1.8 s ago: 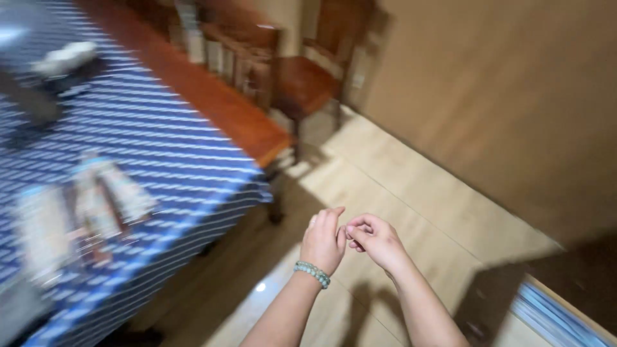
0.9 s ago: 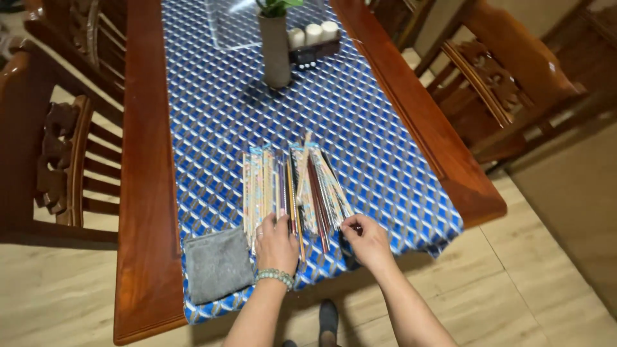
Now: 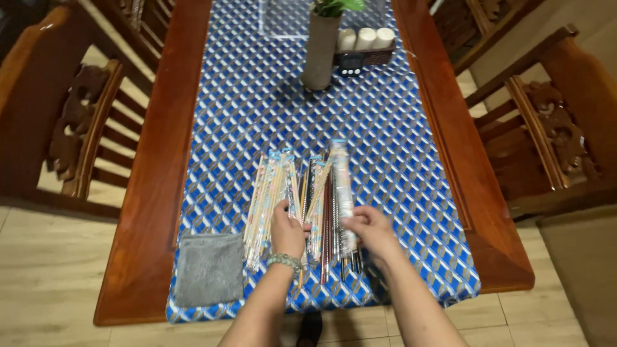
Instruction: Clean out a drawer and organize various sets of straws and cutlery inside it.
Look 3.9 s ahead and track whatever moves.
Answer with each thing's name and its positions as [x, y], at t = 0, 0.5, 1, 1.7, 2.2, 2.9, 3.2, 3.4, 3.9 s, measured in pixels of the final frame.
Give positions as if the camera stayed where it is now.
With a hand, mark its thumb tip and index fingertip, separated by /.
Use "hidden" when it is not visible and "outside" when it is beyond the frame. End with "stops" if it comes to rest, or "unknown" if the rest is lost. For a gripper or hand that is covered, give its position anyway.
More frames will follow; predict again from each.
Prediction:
bundle of wrapped disposable chopsticks: [304, 198] [303, 196] [279, 204] [298, 198] [301, 205] [306, 214] [302, 212] [286, 199] [282, 203]
left hand: [293, 218]/[287, 202] [309, 208]/[305, 203] [282, 207]/[272, 198] [308, 210]/[304, 200] [314, 220]/[308, 210] [315, 229]/[315, 220] [314, 224]/[315, 215] [306, 211]/[305, 204] [286, 189]/[291, 196]
right hand: [344, 221]/[348, 217] [309, 231]/[315, 228] [315, 202]/[326, 207] [322, 197]/[320, 199] [318, 189]/[321, 192] [342, 168]/[338, 169] [355, 162]/[349, 162] [313, 200]/[312, 200] [298, 226]/[298, 227]

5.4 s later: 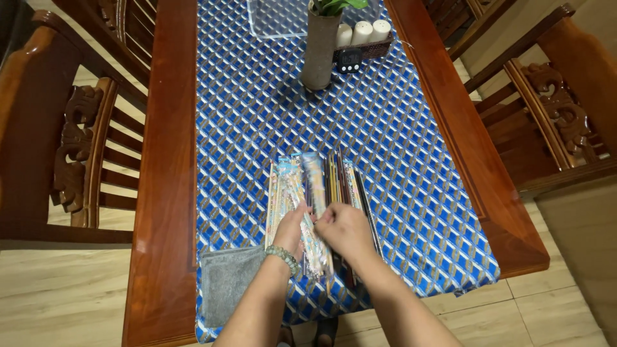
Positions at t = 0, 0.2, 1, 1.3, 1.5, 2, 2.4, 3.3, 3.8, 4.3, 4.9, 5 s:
bundle of wrapped disposable chopsticks: [305, 217] [304, 214] [310, 218] [306, 221] [297, 213] [260, 228] [276, 223] [285, 217] [250, 222] [272, 210] [278, 195] [277, 194]
left hand: [303, 204]/[302, 208] [306, 201]/[305, 207] [324, 215]/[319, 210] [314, 205]/[315, 206] [303, 207]/[301, 203] [267, 220]/[263, 217] [281, 221]/[270, 217] [288, 217]/[281, 207] [262, 216]/[259, 207] [283, 216]/[277, 199] [287, 218]/[279, 178] [284, 216]/[275, 179]
right hand: [320, 220]/[327, 221] [314, 227]/[318, 227] [365, 213]/[368, 217] [348, 212]/[351, 214] [309, 224]/[315, 225] [294, 217]/[300, 218] [288, 219]/[299, 222] [290, 219]/[302, 208] [266, 238]/[265, 209] [279, 234]/[275, 222] [280, 218]/[268, 204] [281, 217]/[272, 205]

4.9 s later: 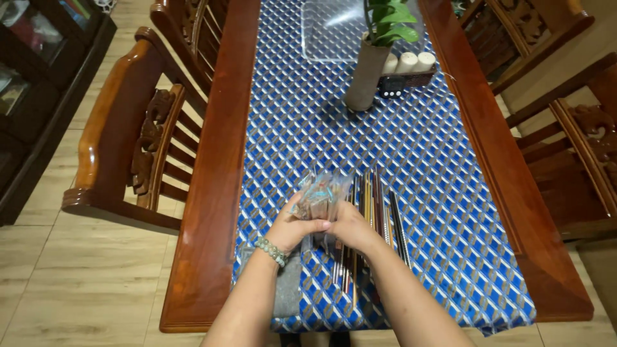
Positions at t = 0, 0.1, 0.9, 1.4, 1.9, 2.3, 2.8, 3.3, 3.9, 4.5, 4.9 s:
bundle of wrapped disposable chopsticks: [319, 202] [317, 202] [318, 202] [323, 200] [321, 204] [319, 203] [316, 202] [352, 195] [505, 316] outside outside
left hand: [327, 225]/[322, 187] [323, 222]/[318, 187] [327, 228]/[324, 188] [299, 243]/[292, 206] [292, 235]/[295, 211] [301, 209]/[301, 199] [304, 203]/[296, 194] [314, 211]/[311, 182] [454, 312]/[456, 306] outside outside
right hand: [318, 225]/[308, 210] [318, 225]/[310, 213] [304, 227]/[301, 207] [306, 211]/[310, 199] [302, 221]/[302, 209] [303, 221]/[301, 206] [303, 222]/[300, 203] [327, 200]/[331, 188] [508, 305]/[508, 290] outside outside

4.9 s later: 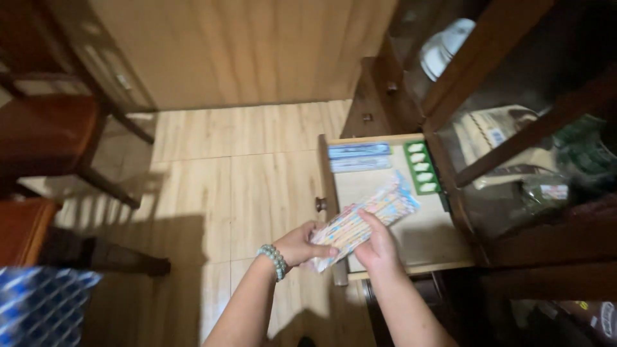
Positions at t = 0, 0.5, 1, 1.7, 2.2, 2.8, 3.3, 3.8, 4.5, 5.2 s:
bundle of wrapped disposable chopsticks: [364, 220] [389, 196] [383, 183] [379, 183] [376, 182] stops
left hand: [335, 253]/[330, 234] [333, 187]/[338, 176] [359, 199]/[373, 184] [363, 196]/[374, 180] [360, 186]/[367, 174] [361, 188]/[369, 171] [360, 194]/[367, 176] [365, 216]/[374, 194] [357, 208]/[354, 204] [366, 211]/[360, 183]
right hand: [358, 211]/[349, 206] [392, 188]/[392, 184] [380, 182]/[376, 185] [390, 191]/[384, 199] [382, 197]/[381, 202] [381, 201]/[386, 195] [386, 198]/[396, 185] [379, 201]/[389, 179] [374, 192]/[380, 169] [370, 197]/[377, 172]

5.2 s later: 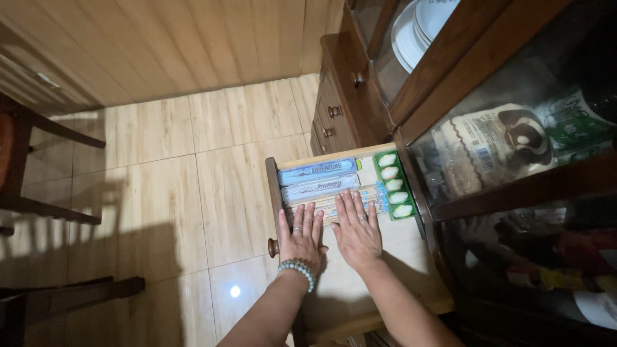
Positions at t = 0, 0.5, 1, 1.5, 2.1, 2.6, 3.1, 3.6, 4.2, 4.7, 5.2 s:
bundle of wrapped disposable chopsticks: [335, 207] [348, 205] stops
left hand: [327, 246]/[320, 211] [302, 238]/[286, 207] [164, 312]/[122, 295] outside outside outside outside outside outside outside outside
right hand: [332, 226]/[339, 196] [307, 229]/[315, 197] [152, 328]/[143, 283] outside outside outside outside outside outside outside outside

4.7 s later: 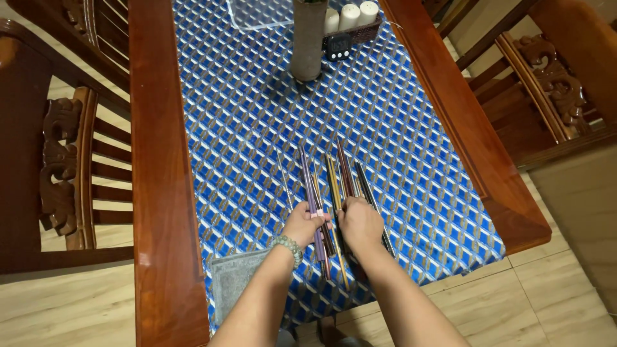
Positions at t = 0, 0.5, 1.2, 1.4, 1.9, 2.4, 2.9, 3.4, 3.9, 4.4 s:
purple, brown and gold chopsticks with pink bands: [315, 210] [314, 211] [347, 212] [367, 223] [415, 236] [500, 319] outside outside outside outside
left hand: [323, 217]/[321, 209] [320, 219]/[318, 207] [352, 227]/[351, 211] [366, 243]/[370, 227] [386, 246]/[391, 248] [448, 284]/[461, 297] outside outside outside outside
right hand: [338, 211]/[345, 210] [343, 205]/[350, 209] [355, 200]/[357, 203] [382, 193]/[375, 193] [439, 215]/[431, 211] [546, 326]/[548, 318] outside outside outside outside

